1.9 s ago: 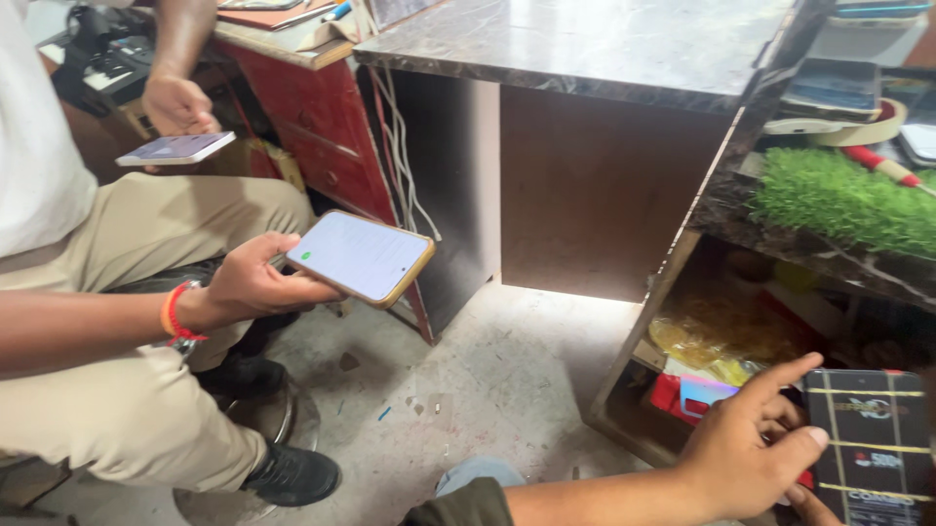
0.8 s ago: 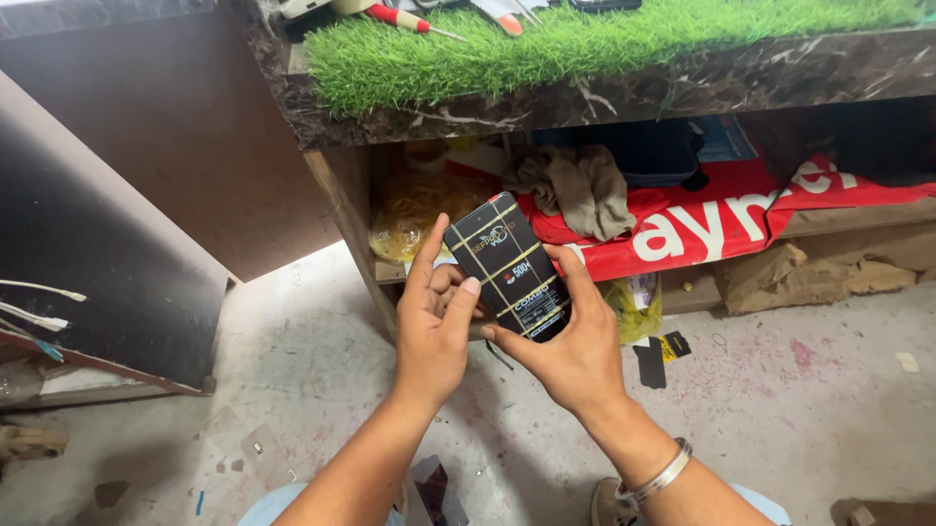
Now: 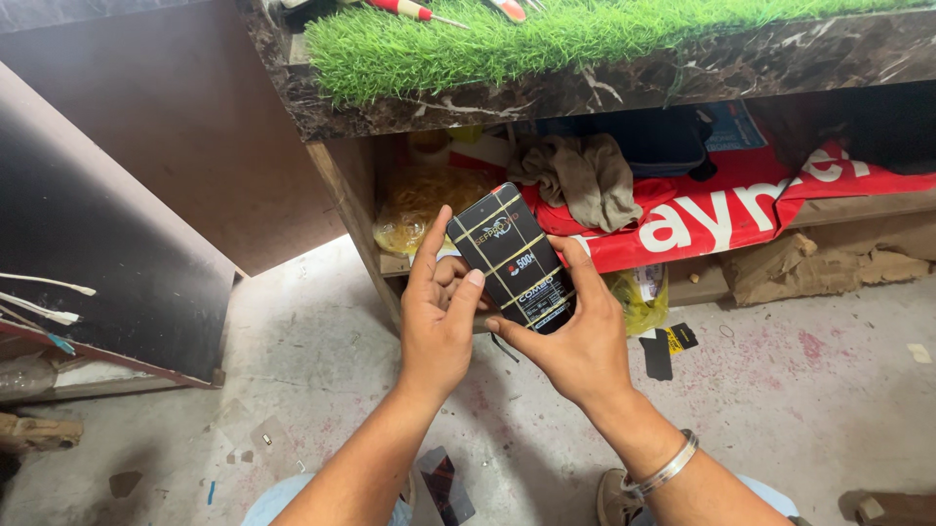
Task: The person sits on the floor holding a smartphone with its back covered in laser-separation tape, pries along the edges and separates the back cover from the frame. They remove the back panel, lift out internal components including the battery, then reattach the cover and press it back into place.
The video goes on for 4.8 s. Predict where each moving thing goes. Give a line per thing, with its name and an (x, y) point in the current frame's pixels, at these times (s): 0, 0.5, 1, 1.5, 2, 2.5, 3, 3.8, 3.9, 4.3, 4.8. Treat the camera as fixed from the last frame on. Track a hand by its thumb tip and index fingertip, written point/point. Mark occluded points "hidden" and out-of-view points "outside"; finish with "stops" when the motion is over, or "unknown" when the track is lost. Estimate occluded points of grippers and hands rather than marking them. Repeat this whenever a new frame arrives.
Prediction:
black smartphone with exposed battery: (512, 259) (514, 257) (519, 251) (465, 277) (494, 321) (502, 326) (498, 325) (501, 324) (503, 325) (504, 326) (491, 308)
left hand: (475, 276)/(443, 210) (476, 274)/(444, 207) (510, 283)/(488, 234) (460, 268)/(499, 240) (459, 286)/(550, 300) (476, 297)/(555, 313) (466, 290)/(554, 309) (476, 297)/(552, 312) (479, 299)/(554, 313) (480, 297)/(554, 312) (471, 261)/(522, 293)
right hand: (491, 325)/(544, 239) (491, 322)/(562, 228) (501, 314)/(581, 224) (508, 325)/(528, 253) (553, 288)/(550, 230) (550, 293)/(554, 239) (550, 289)/(546, 236) (546, 291)/(548, 233) (545, 293)/(549, 238) (544, 288)/(549, 237) (543, 273)/(530, 245)

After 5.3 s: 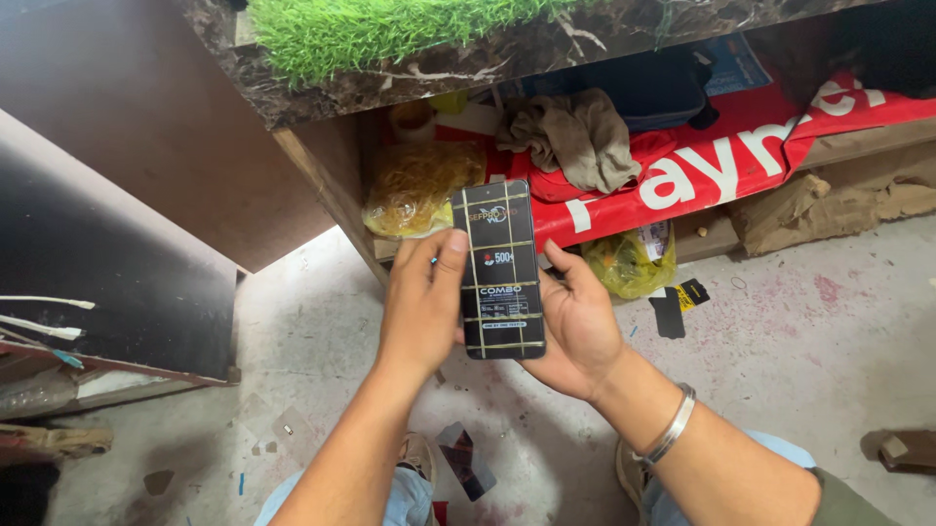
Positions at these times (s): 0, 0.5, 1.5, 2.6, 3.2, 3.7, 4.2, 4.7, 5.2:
left hand: (454, 235)/(464, 230) (444, 237)/(444, 198) (460, 255)/(448, 194) stops
right hand: (547, 241)/(472, 248) (546, 250)/(464, 259) (560, 249)/(473, 252) (581, 226)/(468, 250) (573, 228)/(469, 249) (569, 232)/(471, 247) (564, 233)/(472, 245) stops

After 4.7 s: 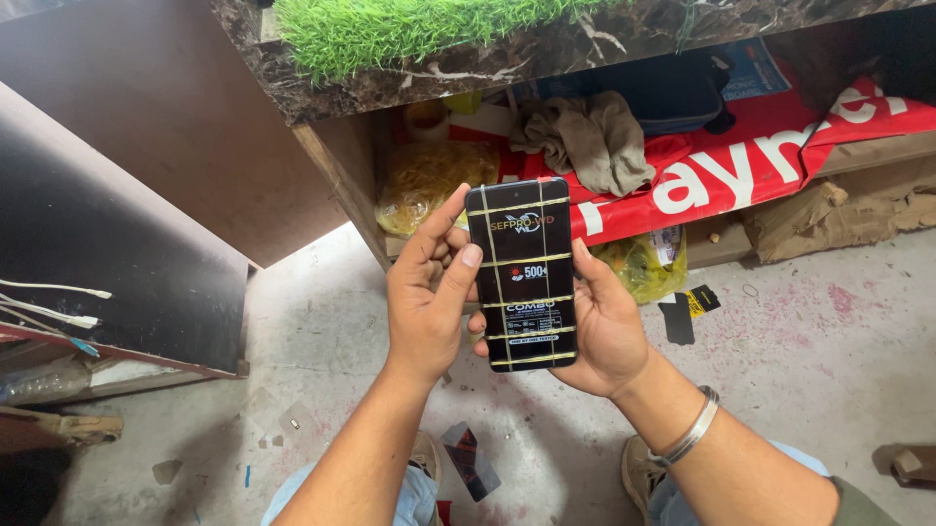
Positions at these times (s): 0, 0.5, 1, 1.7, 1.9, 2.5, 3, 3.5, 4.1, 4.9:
black smartphone with exposed battery: (522, 273) (522, 274) (523, 273) (518, 273) (518, 272) (505, 261) (542, 278) (554, 293) stops
left hand: (473, 250)/(464, 190) (472, 250)/(465, 191) (473, 250)/(467, 190) (473, 248)/(463, 189) (475, 247)/(463, 189) (486, 249)/(507, 229) (511, 272)/(551, 237) (526, 291)/(563, 248) (531, 300)/(567, 261) (519, 289)/(561, 247)
right hand: (578, 238)/(486, 245) (577, 238)/(486, 245) (577, 237)/(486, 248) (573, 265)/(499, 258) (571, 265)/(500, 259) (550, 254)/(517, 239) (566, 238)/(578, 191) (568, 242)/(571, 205) (561, 243)/(565, 217) (569, 236)/(565, 212)

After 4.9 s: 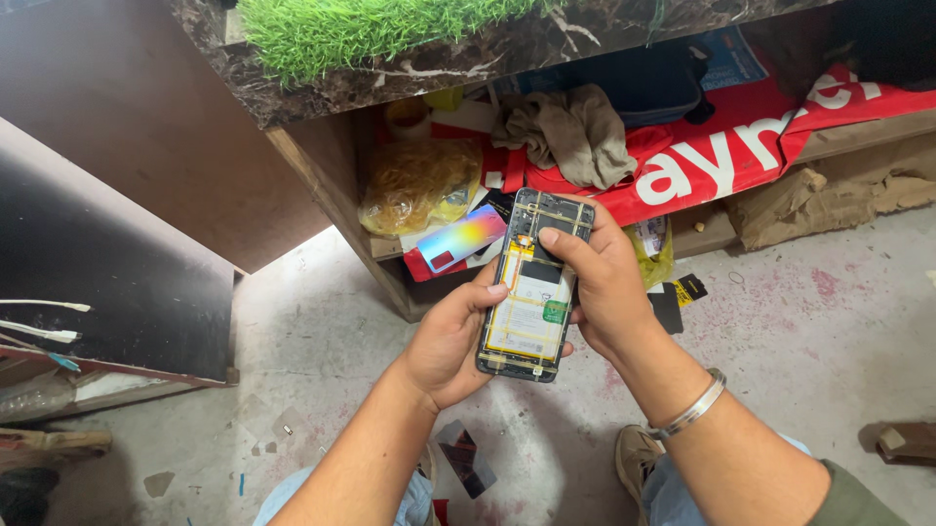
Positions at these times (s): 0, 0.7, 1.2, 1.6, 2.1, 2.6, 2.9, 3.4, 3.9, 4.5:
black smartphone with exposed battery: (535, 285) (525, 272) (510, 261) (461, 222) (494, 226) (496, 230) (490, 241) (491, 242) (495, 232) (502, 214)
left hand: (501, 285)/(543, 242) (481, 256)/(547, 237) (467, 251)/(529, 226) (474, 247)/(437, 216) (449, 244)/(429, 199) (450, 244)/(438, 206) (463, 248)/(441, 208) (466, 250)/(439, 211) (472, 259)/(441, 210) (472, 260)/(447, 213)
right hand: (550, 231)/(546, 206) (596, 202)/(579, 188) (586, 208)/(566, 211) (496, 283)/(494, 247) (523, 268)/(518, 226) (513, 265)/(517, 225) (508, 266)/(493, 253) (508, 266)/(493, 251) (512, 265)/(506, 224) (511, 265)/(529, 203)

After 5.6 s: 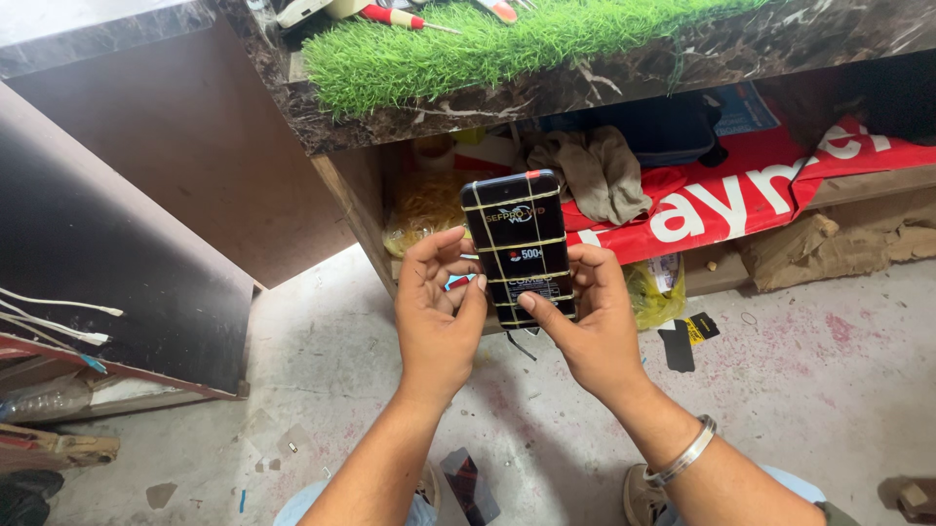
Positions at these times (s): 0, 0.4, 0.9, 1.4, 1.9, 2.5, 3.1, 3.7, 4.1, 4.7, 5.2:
black smartphone with exposed battery: (519, 248) (519, 248) (515, 247) (495, 263) (503, 289) (522, 307) (527, 314) (530, 312) (535, 317) (476, 276) (480, 276)
thin yellow rubber band: hidden hidden hidden hidden hidden (551, 253) (558, 258) (565, 260) (578, 252) (587, 203) outside
left hand: (483, 280)/(463, 231) (483, 280)/(458, 225) (485, 275)/(447, 222) (523, 293)/(474, 241) (466, 266)/(536, 260) (503, 284)/(550, 273) (520, 292)/(549, 276) (523, 291)/(546, 282) (536, 308)/(555, 280) (435, 252)/(498, 238) (439, 253)/(496, 234)
right hand: (524, 299)/(553, 256) (523, 300)/(552, 256) (524, 297)/(546, 253) (500, 339)/(518, 270) (563, 264)/(554, 254) (561, 262)/(557, 249) (568, 262)/(574, 263) (571, 263)/(574, 266) (587, 251)/(587, 255) (594, 202)/(600, 195) outside

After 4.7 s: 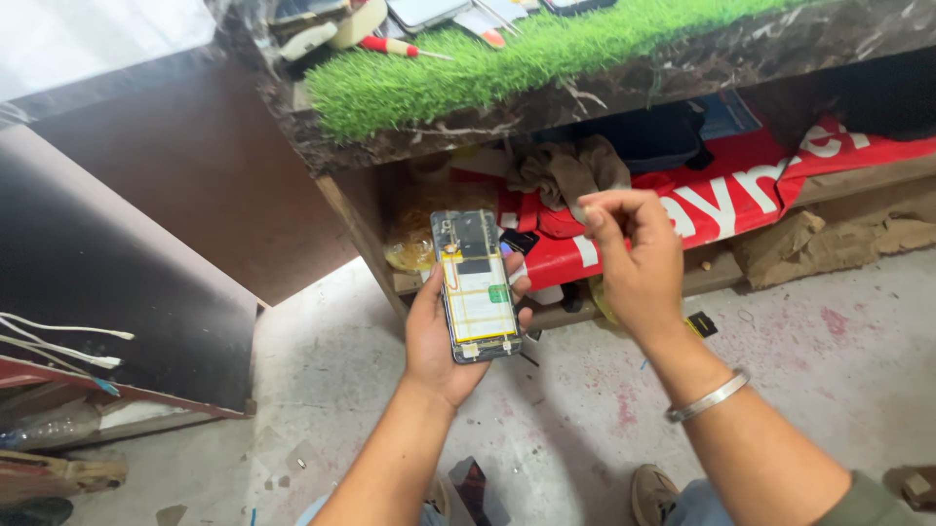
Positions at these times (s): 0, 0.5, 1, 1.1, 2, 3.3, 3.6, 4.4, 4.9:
black smartphone with exposed battery: (477, 285) (480, 285) (478, 282) (483, 282) (513, 302) (475, 286) (489, 294) (461, 292) (428, 286)
thin yellow rubber band: (579, 212) outside hidden hidden hidden hidden hidden hidden hidden
left hand: (436, 264)/(496, 248) (441, 265)/(495, 244) (437, 261)/(490, 237) (443, 265)/(492, 243) (491, 279)/(525, 288) (437, 269)/(484, 247) (460, 271)/(506, 263) (426, 269)/(470, 263) (396, 275)/(419, 254)
right hand: (585, 210)/(591, 204) outside (551, 41)/(559, 38) (543, 185)/(543, 175) (528, 318)/(540, 309) (520, 323)/(515, 305) (503, 337)/(506, 326) (490, 398)/(523, 394) (525, 326)/(492, 312)

